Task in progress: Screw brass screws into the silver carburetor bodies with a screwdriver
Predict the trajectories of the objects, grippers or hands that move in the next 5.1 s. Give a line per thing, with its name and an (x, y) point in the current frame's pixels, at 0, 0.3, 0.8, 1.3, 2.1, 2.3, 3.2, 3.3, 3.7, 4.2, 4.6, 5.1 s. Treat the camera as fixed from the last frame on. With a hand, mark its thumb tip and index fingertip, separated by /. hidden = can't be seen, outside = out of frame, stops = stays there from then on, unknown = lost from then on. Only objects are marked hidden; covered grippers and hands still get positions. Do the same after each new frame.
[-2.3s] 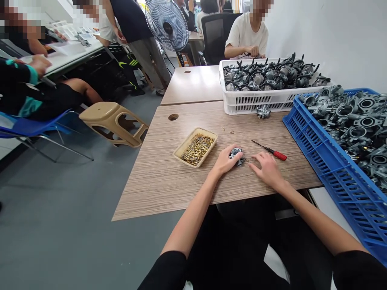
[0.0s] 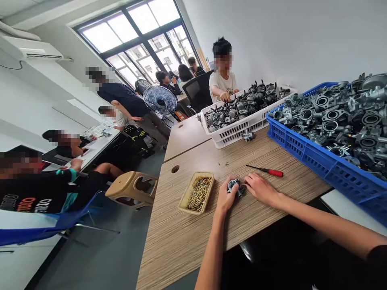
right hand: (246, 183)/(246, 186) (247, 183)/(246, 185) (248, 183)/(247, 185) (246, 183)/(246, 186) (244, 182)/(243, 185) (243, 183)/(242, 186) (244, 180)/(241, 184) (247, 179)/(242, 184) (245, 182)/(242, 185) (242, 183)/(240, 187) (242, 184)/(239, 187) (257, 172)/(256, 168)

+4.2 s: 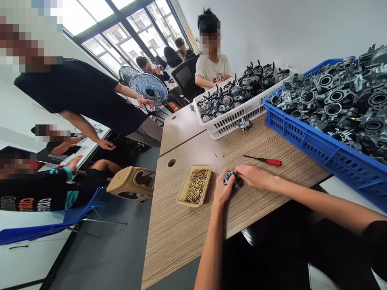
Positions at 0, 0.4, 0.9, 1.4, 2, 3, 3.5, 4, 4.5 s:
right hand: (240, 175)/(237, 179) (240, 175)/(237, 178) (255, 162)/(254, 158) (267, 160)/(268, 162) (265, 163)/(267, 166) (268, 165)/(271, 162) (267, 164)/(270, 160) (267, 162)/(271, 160) (268, 161)/(271, 161)

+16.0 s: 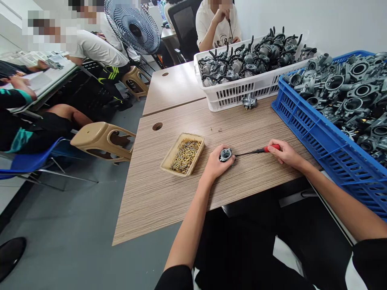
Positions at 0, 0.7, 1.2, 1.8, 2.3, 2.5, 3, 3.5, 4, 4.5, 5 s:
red-handled screwdriver: (259, 151) (259, 149) (261, 144) (265, 140) (268, 139) (269, 139) (270, 140) (269, 140) (269, 141) (269, 143) (262, 144)
brass screw: (236, 155) (237, 157) (247, 154) hidden hidden hidden (236, 135) (238, 136) (240, 138) (241, 136) (249, 143)
left hand: (234, 156)/(231, 154) (233, 157)/(231, 154) (233, 157)/(231, 153) (248, 159)/(251, 150) (243, 159)/(249, 159) (243, 160)/(249, 159) (233, 135)/(238, 134) (236, 136)/(240, 136) (240, 138)/(242, 137) (242, 134)/(239, 134) (227, 124)/(229, 125)
right hand: (266, 147)/(271, 151) (267, 145)/(272, 150) (268, 143)/(273, 148) (274, 138)/(277, 146) (277, 137)/(278, 146) (279, 136)/(280, 145) (282, 136)/(284, 146) (281, 137)/(282, 145) (281, 137)/(283, 146) (281, 138)/(282, 146) (269, 144)/(271, 148)

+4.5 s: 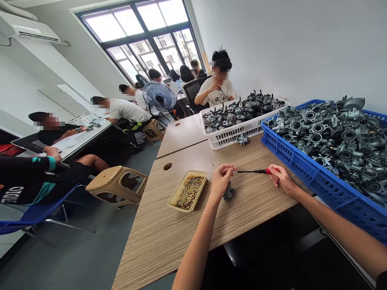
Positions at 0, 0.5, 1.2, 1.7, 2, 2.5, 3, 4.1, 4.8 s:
silver carburetor body: (228, 192) (228, 192) (228, 192) (228, 192) (228, 192) (225, 187) (224, 187) (224, 187) (220, 189)
brass screw: (235, 168) (243, 174) (253, 182) (245, 185) (240, 186) (231, 185) (230, 185) hidden hidden
left hand: (235, 167)/(234, 167) (222, 161)/(224, 161) (251, 185)/(255, 183) (246, 195)/(249, 188) (233, 189)/(225, 176) (230, 184)/(229, 184) (229, 182)/(229, 184) (231, 184)/(232, 184) (227, 181)/(229, 184)
right hand: (268, 167)/(272, 174) (261, 173)/(265, 176) (254, 182)/(250, 188) (251, 190)/(249, 193) (240, 187)/(241, 187) (231, 187)/(230, 187) (230, 186)/(230, 188) (232, 188)/(235, 194) (248, 178)/(246, 175)

